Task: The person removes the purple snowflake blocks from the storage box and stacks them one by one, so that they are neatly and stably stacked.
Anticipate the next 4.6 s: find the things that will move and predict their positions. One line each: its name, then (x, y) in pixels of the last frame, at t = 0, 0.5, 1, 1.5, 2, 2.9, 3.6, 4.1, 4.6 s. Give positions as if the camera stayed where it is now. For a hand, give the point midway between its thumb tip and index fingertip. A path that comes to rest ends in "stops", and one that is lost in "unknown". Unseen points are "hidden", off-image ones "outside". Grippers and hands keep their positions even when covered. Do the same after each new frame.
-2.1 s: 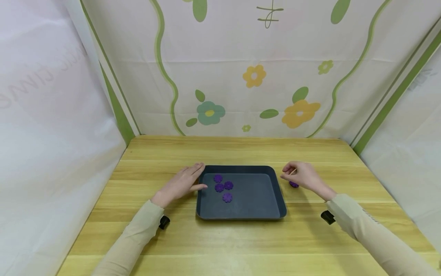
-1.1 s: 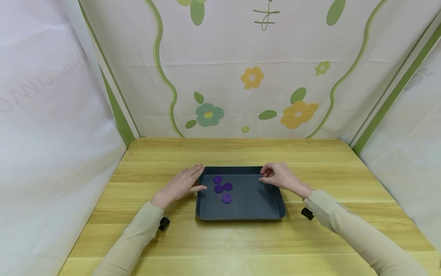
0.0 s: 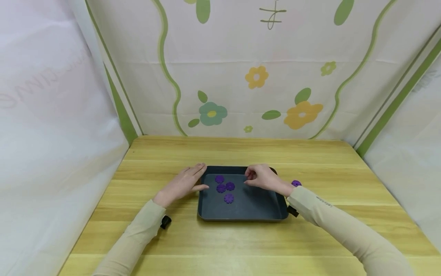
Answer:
purple snowflake block: (230, 186) (230, 186) (230, 186) (230, 186) (230, 186) (230, 187) (233, 185) (241, 182) (252, 181)
right hand: (246, 182) (239, 183) (235, 186) (231, 187) (229, 188) (230, 188) (233, 187) (242, 184) (252, 183)

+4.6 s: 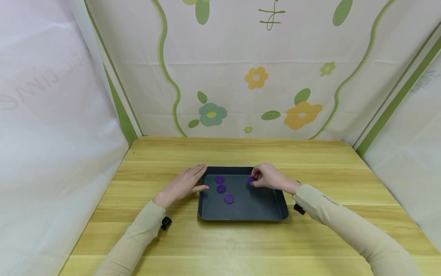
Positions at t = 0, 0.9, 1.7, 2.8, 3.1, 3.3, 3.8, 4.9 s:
purple snowflake block: (252, 181) (266, 178) (281, 176) (296, 180) stops
right hand: (252, 183) (266, 180) (283, 178) (298, 182) (299, 184) stops

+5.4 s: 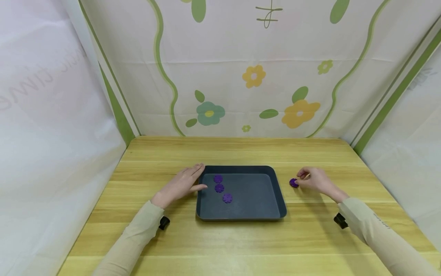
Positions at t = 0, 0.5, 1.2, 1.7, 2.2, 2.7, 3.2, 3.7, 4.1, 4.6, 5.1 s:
right hand: (298, 182) (292, 176) (277, 179) (266, 182) (255, 184) (247, 188) (240, 191) (237, 191) (232, 195) (228, 198) (228, 199)

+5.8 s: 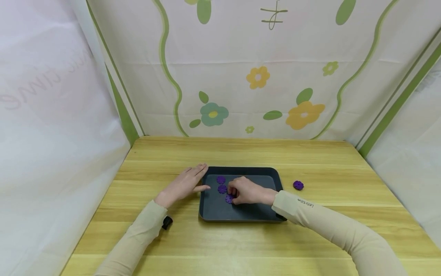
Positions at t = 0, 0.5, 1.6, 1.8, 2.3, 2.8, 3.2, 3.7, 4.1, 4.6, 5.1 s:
purple snowflake block: (230, 199) (230, 199) (252, 188) (255, 187) (266, 182) (275, 180) (283, 180) (291, 179) (296, 179) (298, 182) (298, 183)
right hand: (231, 200) (231, 200) (254, 191) (258, 189) (269, 185) (279, 184) (286, 183) (295, 182) (301, 182) stops

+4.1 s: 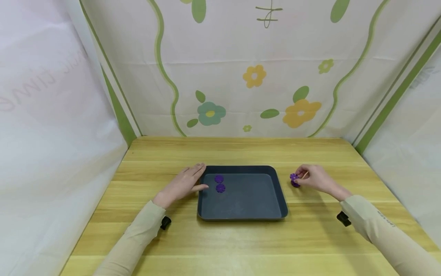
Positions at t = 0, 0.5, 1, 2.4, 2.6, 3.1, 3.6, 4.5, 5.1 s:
right hand: (298, 180) (299, 182) (299, 183) (299, 184) (299, 184) (300, 180) (290, 175) (259, 176) (244, 178)

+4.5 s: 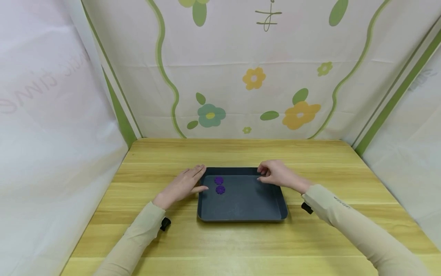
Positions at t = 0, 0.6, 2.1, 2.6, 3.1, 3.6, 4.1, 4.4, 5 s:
right hand: (259, 177) (244, 180) (224, 190) (222, 191) (222, 191) (224, 191) (217, 193) stops

